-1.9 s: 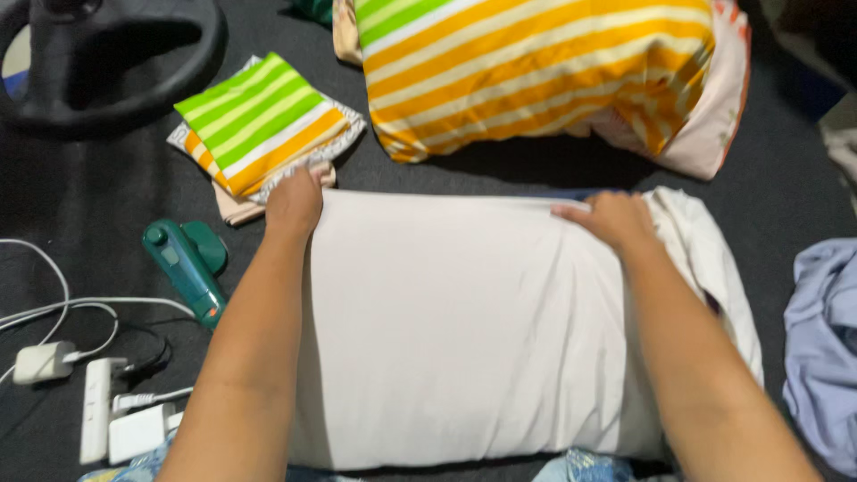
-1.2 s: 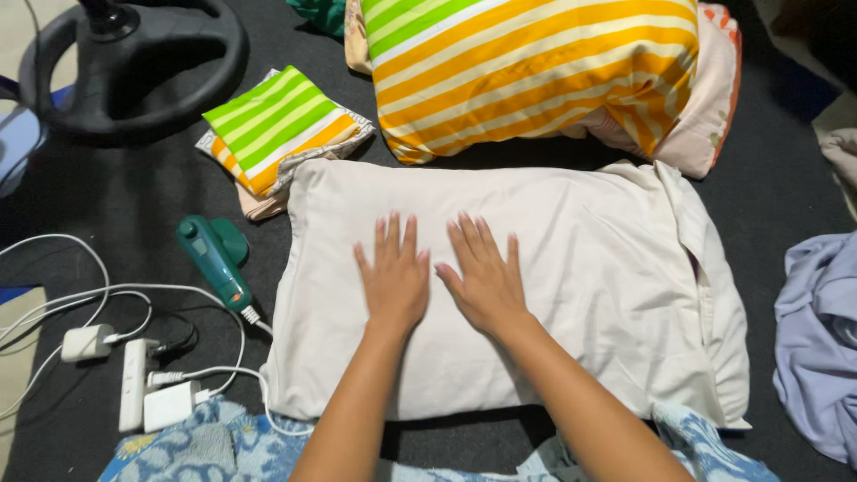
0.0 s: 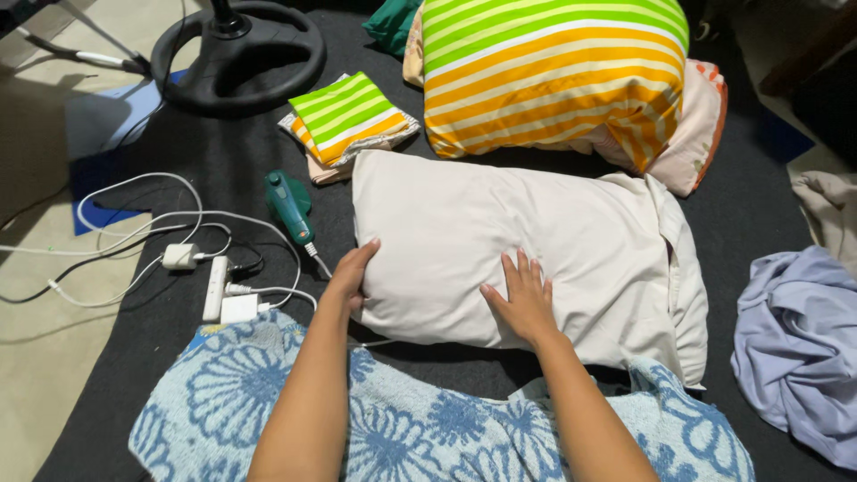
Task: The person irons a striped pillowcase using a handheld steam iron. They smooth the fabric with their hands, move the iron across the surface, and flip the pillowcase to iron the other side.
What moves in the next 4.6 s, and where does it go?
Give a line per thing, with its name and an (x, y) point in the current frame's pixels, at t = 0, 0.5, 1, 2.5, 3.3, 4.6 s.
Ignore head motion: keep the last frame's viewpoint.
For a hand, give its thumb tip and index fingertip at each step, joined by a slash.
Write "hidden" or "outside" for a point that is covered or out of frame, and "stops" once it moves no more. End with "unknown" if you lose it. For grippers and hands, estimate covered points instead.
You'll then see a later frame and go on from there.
white pillow: (525, 260) (518, 254) (509, 258) (541, 261) outside outside
left hand: (374, 243)/(379, 250) (455, 261)/(439, 223) (445, 336)/(482, 280) (431, 267)/(388, 222) (702, 174)/(790, 103) outside
right hand: (482, 289)/(506, 254) (654, 266)/(696, 246) (683, 321)/(685, 321) (693, 298)/(729, 272) outside unknown

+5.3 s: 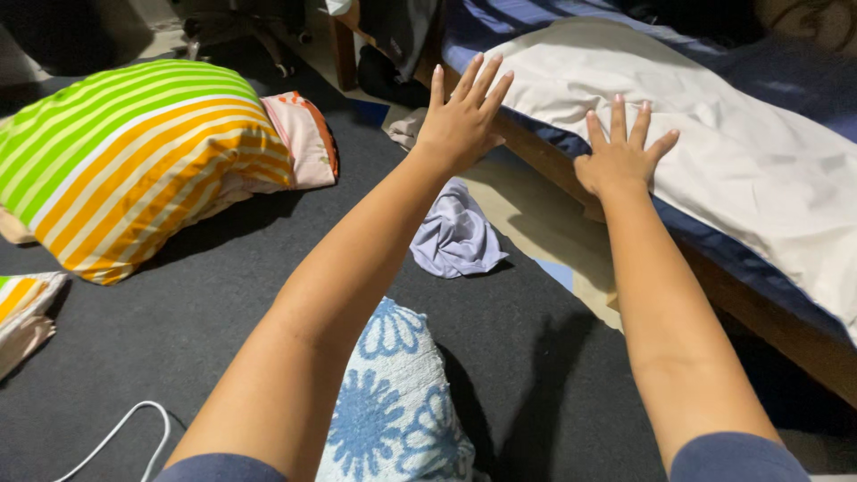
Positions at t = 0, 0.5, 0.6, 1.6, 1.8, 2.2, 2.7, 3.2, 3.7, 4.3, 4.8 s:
left hand: (501, 143)/(512, 73) (528, 101)/(518, 81) (514, 82)/(519, 83) (579, 84)/(579, 95) (632, 114)/(608, 84) (667, 162)/(691, 88) (633, 156)/(642, 120) (603, 152)/(617, 124) (425, 72)/(447, 84) (26, 129)/(112, 121) (11, 250)/(80, 238)
right hand: (585, 158)/(594, 108) (659, 130)/(635, 114) (671, 139)/(624, 118) (806, 203)/(854, 191) (811, 223)/outside (800, 235)/outside (698, 216)/(716, 178) (690, 216)/(695, 184) (588, 117)/(573, 104) (337, 94)/(289, 104) (248, 150)/(244, 177)

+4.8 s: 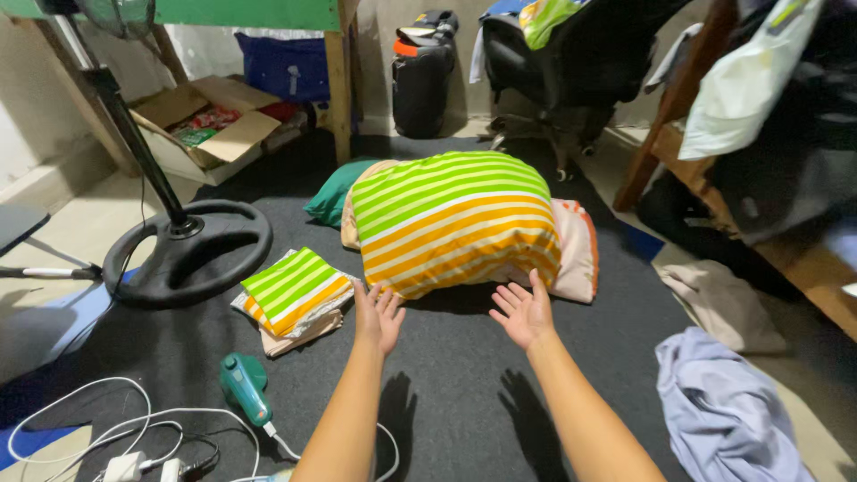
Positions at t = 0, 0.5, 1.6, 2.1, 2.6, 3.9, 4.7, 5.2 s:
green and orange striped pillow: (455, 221) (462, 218) (482, 296) (475, 292) (489, 238) (501, 368) (498, 376) (498, 376)
teal handheld steam iron: (246, 386) (246, 386) (246, 386) (246, 386) (246, 386) (246, 386) (235, 376) (274, 284)
left hand: (351, 284)/(379, 284) (338, 323)/(375, 315) (398, 333)/(399, 347) (380, 326)/(382, 321) (479, 233)/(483, 189) (331, 407)/(312, 393) (268, 379)/(270, 388) (311, 353)/(290, 339)
right hand: (538, 271)/(510, 283) (512, 240)/(507, 252) (603, 342)/(608, 357) (574, 335)/(561, 355) (569, 331)/(539, 332) (533, 448)/(522, 402) (539, 446)/(536, 401) (424, 394)/(419, 378)

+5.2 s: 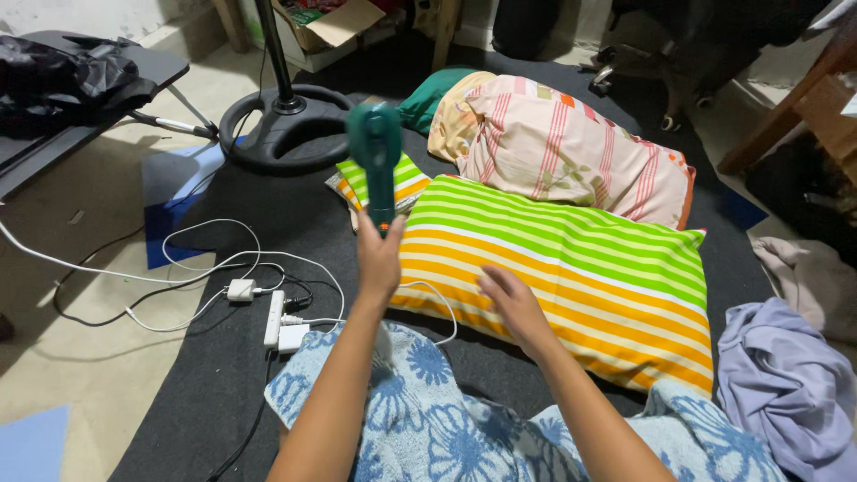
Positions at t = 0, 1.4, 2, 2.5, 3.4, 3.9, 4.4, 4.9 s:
teal handheld steam iron: (376, 158) (545, 241) (514, 245) (487, 247) (456, 268) stops
blue floral towel: (442, 428) (453, 416) (375, 422) (375, 422) (375, 422) (397, 412) (473, 424) (420, 376)
left hand: (401, 222)/(383, 209) (403, 348)/(381, 328) (174, 416)/(171, 404) (404, 252)/(390, 252) (410, 262)/(415, 272) (410, 265)/(415, 279) (405, 272)/(400, 279) (402, 273)/(405, 282)
right hand: (489, 281)/(484, 271) (542, 253)/(535, 263) (509, 264)/(508, 262) (473, 266)/(487, 268) (515, 396)/(537, 396) (535, 412)/(544, 404) (631, 463)/(618, 449) (465, 295)/(495, 290)

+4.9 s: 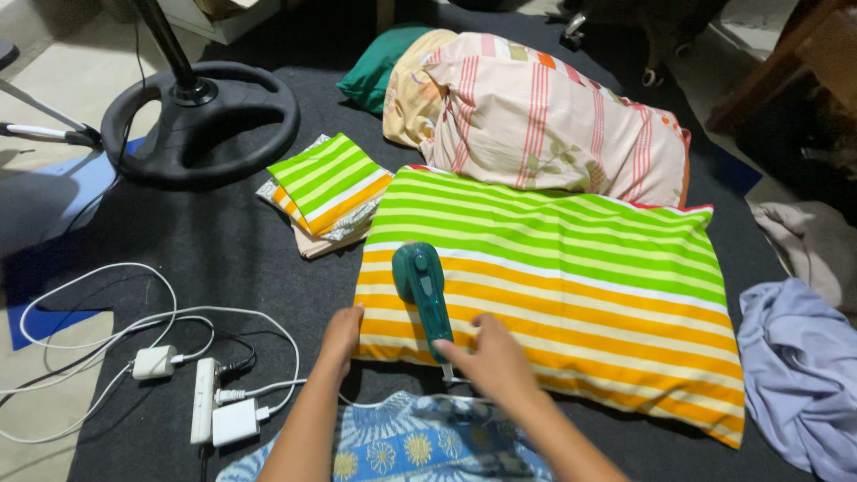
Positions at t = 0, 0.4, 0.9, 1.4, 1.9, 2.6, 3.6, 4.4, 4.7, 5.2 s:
green and orange striped pillow: (549, 295) (541, 291) (528, 288) (532, 278) (523, 280) stops
teal handheld steam iron: (423, 293) (440, 273) (440, 287) (400, 307) (460, 318) (481, 327) (406, 299) (393, 260) (411, 219) (502, 284)
left hand: (358, 304)/(363, 310) (358, 292)/(372, 304) (351, 295)/(361, 303) (360, 286)/(369, 306) (353, 286)/(361, 295) (355, 286)/(359, 300) (350, 284)/(355, 299) (347, 284)/(356, 295) (346, 283)/(354, 295) (387, 309)/(389, 291)
right hand: (443, 344)/(477, 326) (440, 304)/(462, 279) (435, 314)/(464, 272) (399, 337)/(431, 289) (448, 347)/(485, 309) (468, 356)/(507, 323) (405, 329)/(437, 282) (403, 285)/(413, 237) (415, 244)/(430, 203) (497, 310)/(529, 274)

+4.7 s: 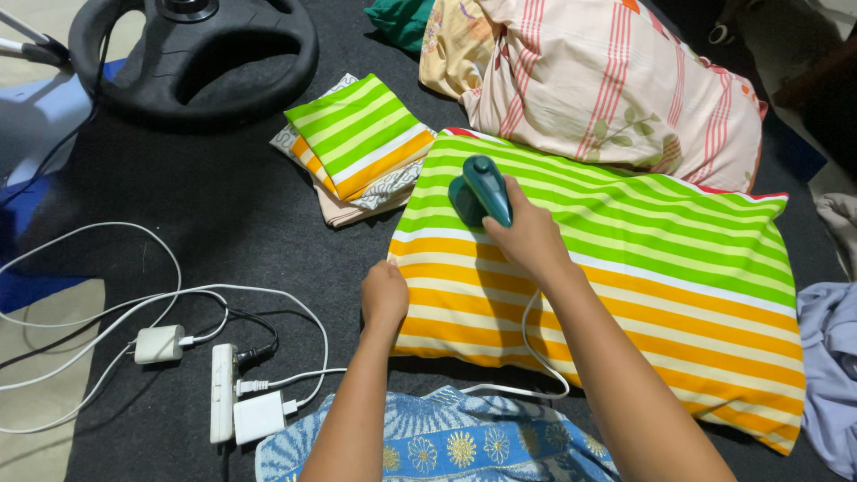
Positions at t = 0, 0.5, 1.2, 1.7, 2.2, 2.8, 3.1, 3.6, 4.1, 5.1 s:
green and orange striped pillow: (600, 278) (603, 281) (607, 297) (602, 298) (588, 287) (588, 287) (588, 287) (600, 296) (609, 293) (604, 297)
teal handheld steam iron: (481, 193) (583, 279) (484, 247) (531, 214) (545, 231) (545, 231) (545, 231) (529, 215) (460, 189) (444, 198)
stack of folded pillowcases: (356, 145) (356, 145) (356, 145) (356, 145) (356, 145) (330, 139) (320, 152) stops
left hand: (391, 258)/(396, 270) (441, 293)/(439, 270) (395, 267)/(402, 270) (394, 269)/(402, 270) (336, 259)/(337, 247) (309, 262)/(315, 250) (338, 252)/(342, 241) (411, 258)/(411, 263) (394, 259)/(408, 263) (395, 258)/(408, 263)
right hand: (487, 225)/(506, 176) (579, 310)/(617, 271) (489, 282)/(515, 225) (530, 243)/(564, 197) (410, 253)/(408, 219) (309, 237)/(318, 204) (349, 222)/(320, 196) (527, 244)/(560, 211) (468, 218)/(492, 175) (454, 227)/(473, 178)

